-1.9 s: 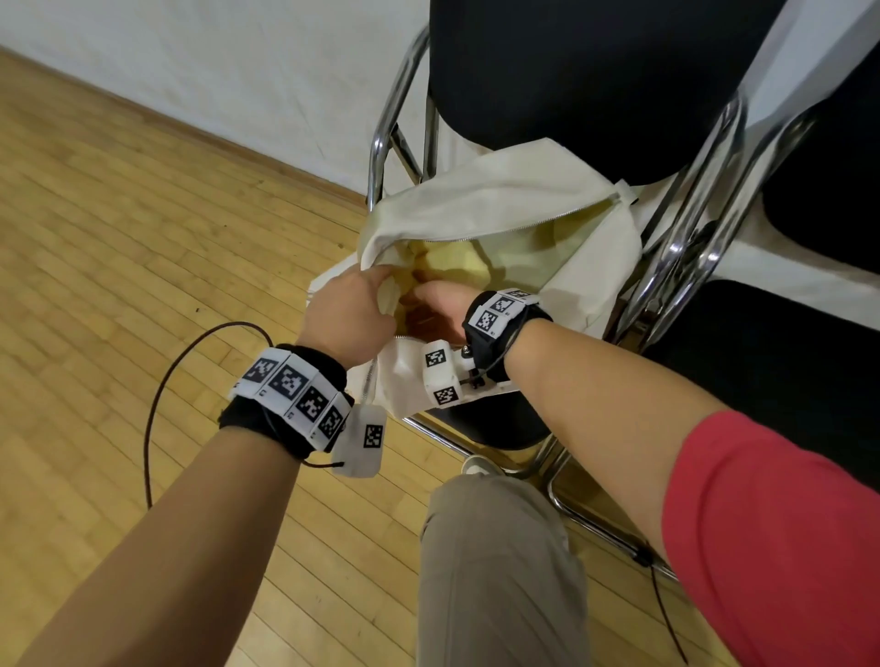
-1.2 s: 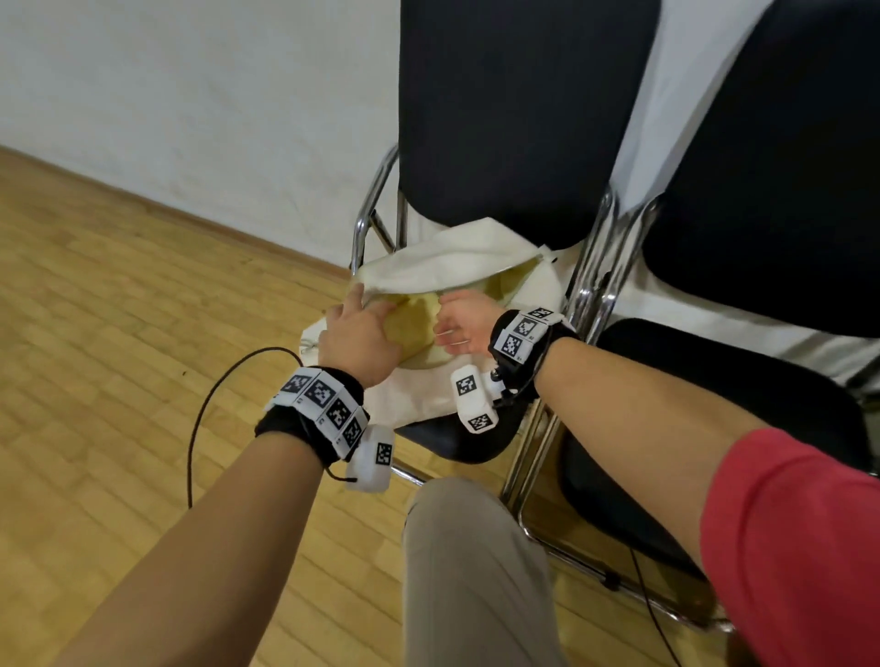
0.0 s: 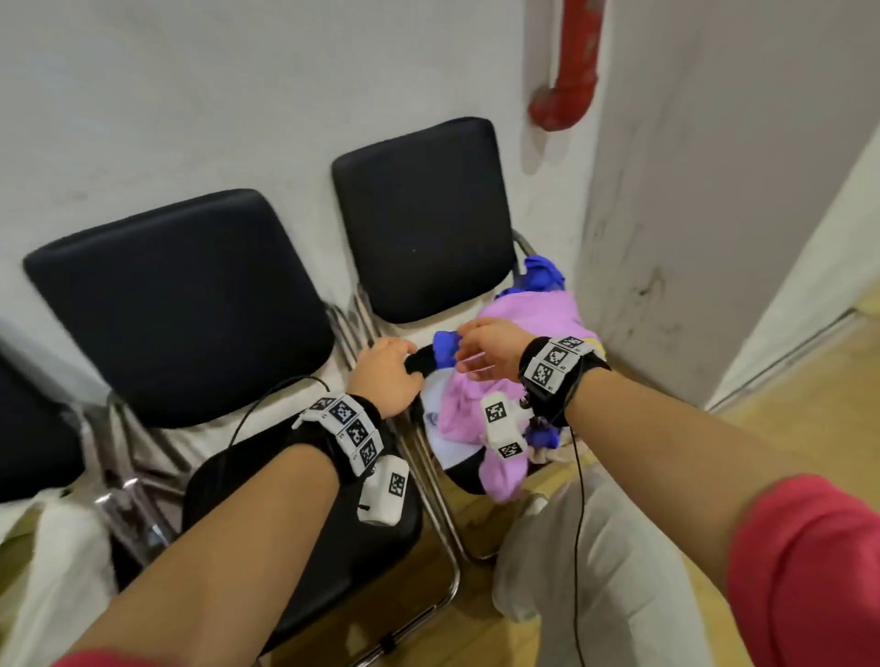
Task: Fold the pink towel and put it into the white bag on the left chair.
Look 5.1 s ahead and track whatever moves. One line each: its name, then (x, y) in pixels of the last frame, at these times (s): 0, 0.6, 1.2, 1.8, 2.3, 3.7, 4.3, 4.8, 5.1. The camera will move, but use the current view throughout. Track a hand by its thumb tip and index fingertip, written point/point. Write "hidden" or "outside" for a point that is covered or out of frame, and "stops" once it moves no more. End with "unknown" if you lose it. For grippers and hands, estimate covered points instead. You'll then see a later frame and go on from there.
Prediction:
pink towel: (516, 378) (516, 378) (518, 356) (488, 329) (419, 380) (139, 442) (129, 458) (166, 433) (184, 459)
left hand: (416, 377)/(413, 352) (478, 378)/(482, 370) (477, 332)/(477, 321) (445, 260)/(461, 241) (381, 297)/(388, 277) (51, 362)/(67, 331) outside/(29, 338) (28, 397)/(65, 397) (48, 407)/(51, 416)
right hand: (465, 347)/(457, 339) (553, 339)/(546, 334) (544, 344)/(539, 335) (511, 300)/(509, 281) (415, 291)/(423, 248) (235, 397)/(250, 435) (193, 386)/(174, 389) (210, 304)/(216, 314) (262, 337)/(249, 333)

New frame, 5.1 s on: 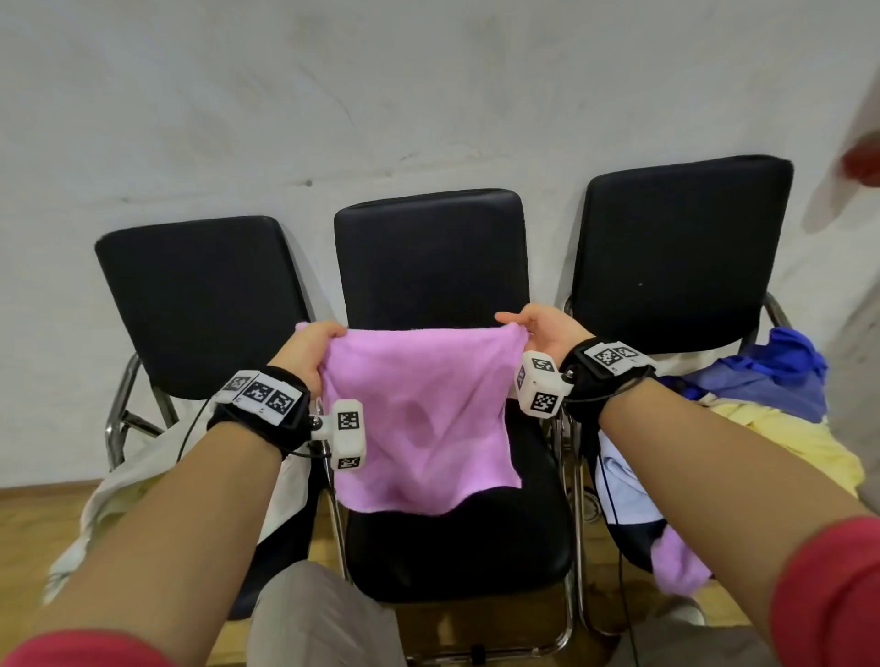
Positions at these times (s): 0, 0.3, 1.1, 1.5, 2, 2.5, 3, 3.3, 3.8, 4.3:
pink towel: (424, 413) (434, 427) (432, 434) (428, 383) (437, 383) (441, 384) (447, 387) (436, 331) (447, 439) (458, 497)
left hand: (349, 333)/(342, 340) (336, 334)/(337, 344) (316, 351)/(315, 343) (310, 327)/(313, 305) (295, 296)/(294, 291) (295, 283)/(293, 290) (337, 322)/(335, 326) (330, 275)/(330, 275) (355, 439)/(354, 444) (360, 563)/(362, 558)
right hand: (510, 330)/(497, 322) (506, 363)/(500, 354) (513, 360)/(504, 351) (522, 304)/(516, 271) (545, 270)/(540, 265) (560, 256)/(556, 261) (538, 294)/(531, 293) (534, 244)/(523, 242) (545, 408)/(541, 412) (559, 518)/(554, 510)

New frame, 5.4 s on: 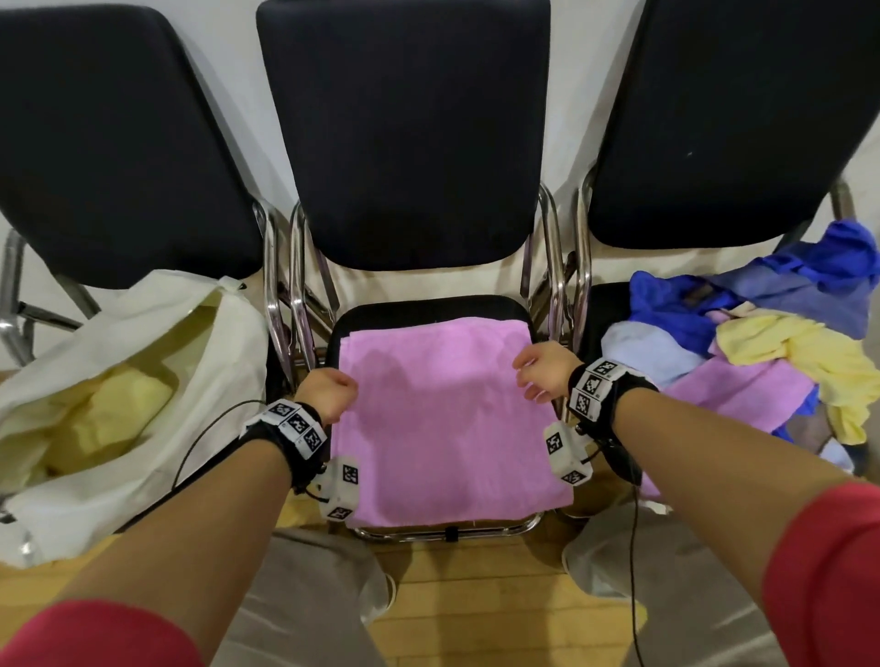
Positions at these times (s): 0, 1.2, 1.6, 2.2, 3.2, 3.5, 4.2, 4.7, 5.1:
left hand: (351, 395)/(360, 395) (359, 343)/(346, 336) (339, 341)/(344, 334) (331, 328)/(330, 330) (363, 336)/(355, 317) (373, 337)/(363, 331) (361, 344)/(370, 337) (353, 411)/(355, 398) (351, 483)/(338, 467)
right hand: (524, 382)/(513, 373) (520, 318)/(506, 295) (522, 309)/(508, 302) (514, 296)/(503, 298) (473, 321)/(466, 305) (481, 313)/(483, 313) (485, 318)/(483, 302) (514, 377)/(515, 348) (550, 438)/(555, 411)

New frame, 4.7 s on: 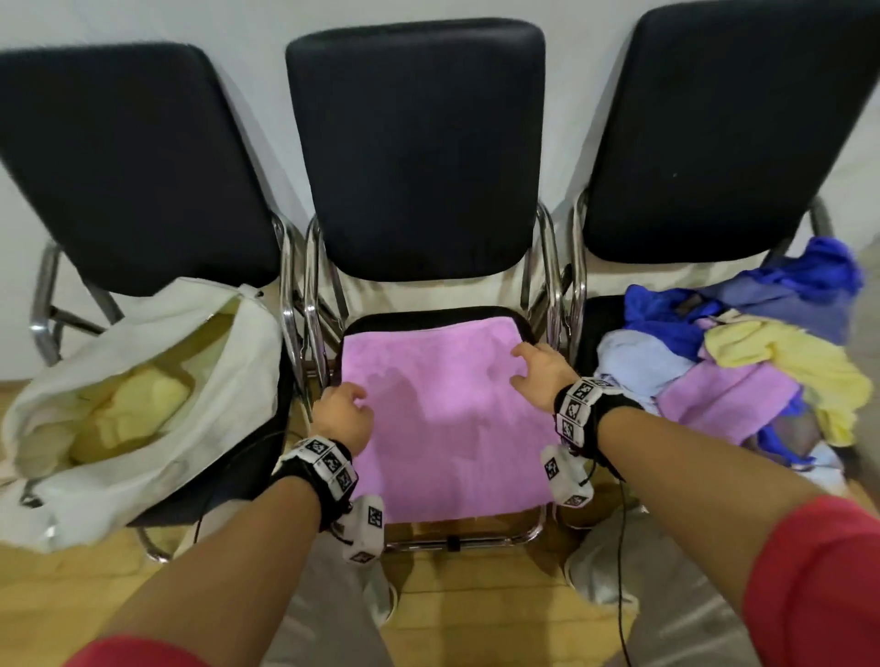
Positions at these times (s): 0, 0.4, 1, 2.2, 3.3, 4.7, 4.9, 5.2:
pink towel: (447, 419) (447, 426) (448, 425) (448, 423) (444, 400) stops
left hand: (362, 408)/(364, 397) (359, 477)/(346, 463) (368, 509)/(366, 517) (331, 429)/(338, 435) (356, 373)/(365, 371) (351, 422)/(349, 429) (352, 428)/(352, 429) (359, 405)/(360, 404)
right hand: (515, 377)/(515, 351) (549, 437)/(554, 412) (554, 479)/(559, 481) (573, 397)/(568, 404) (524, 364)/(515, 357) (536, 395)/(545, 394) (531, 401)/(543, 400) (519, 384)/(537, 385)

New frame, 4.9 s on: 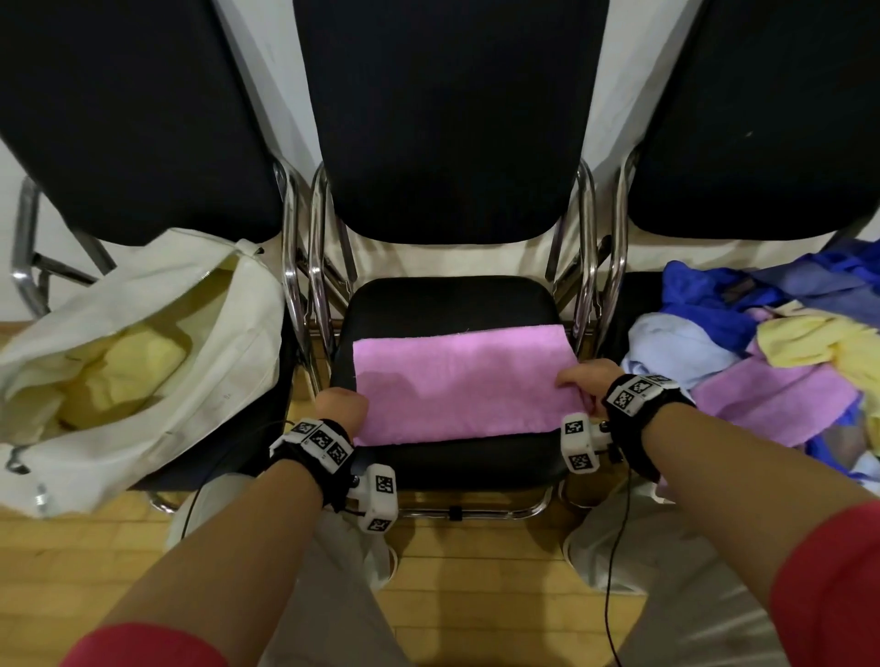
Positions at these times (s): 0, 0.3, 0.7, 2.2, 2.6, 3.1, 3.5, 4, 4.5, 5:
pink towel: (465, 385) (461, 385) (423, 384) (427, 384) (431, 383) (433, 383) (418, 381) (404, 388) (405, 387) (406, 377)
left hand: (357, 404)/(358, 404) (365, 381)/(367, 378) (393, 385)/(394, 377) (411, 407)/(396, 404) (430, 391)/(414, 386) (429, 376)/(427, 375) (400, 371)/(410, 361) (375, 379)/(371, 390) (354, 398)/(353, 388) (424, 436)/(411, 416)
right hand: (552, 388)/(565, 387) (541, 369)/(560, 370) (459, 365)/(454, 360) (451, 386)/(441, 375) (485, 377)/(473, 366) (491, 382)/(478, 364) (459, 375)/(447, 360) (438, 410)/(418, 397) (438, 443)/(413, 427) (432, 423)/(428, 419)

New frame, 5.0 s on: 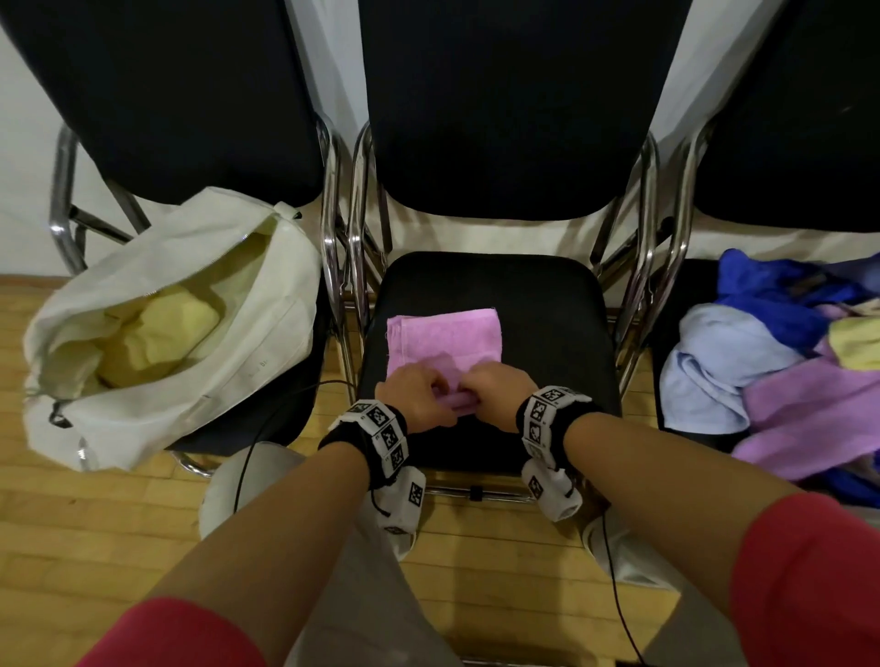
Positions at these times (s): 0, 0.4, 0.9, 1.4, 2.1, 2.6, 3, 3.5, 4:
pink towel: (444, 355) (468, 370) (483, 397) (472, 387) (459, 387) (418, 351) (298, 324) (147, 301) (190, 314)
left hand: (462, 417)/(447, 396) (465, 400)/(461, 404) (470, 402)/(473, 406) (441, 387)/(437, 383) (433, 393)/(419, 384) (424, 388)/(432, 335) (303, 349)/(311, 308) (151, 314)/(144, 296) (180, 331)/(182, 315)
right hand: (469, 404)/(464, 399) (498, 410)/(498, 406) (523, 392)/(524, 384) (511, 352)/(517, 356) (482, 368)/(492, 366) (417, 330)/(433, 305) (287, 271)/(311, 252) (219, 326)/(224, 301) (231, 357)/(229, 357)

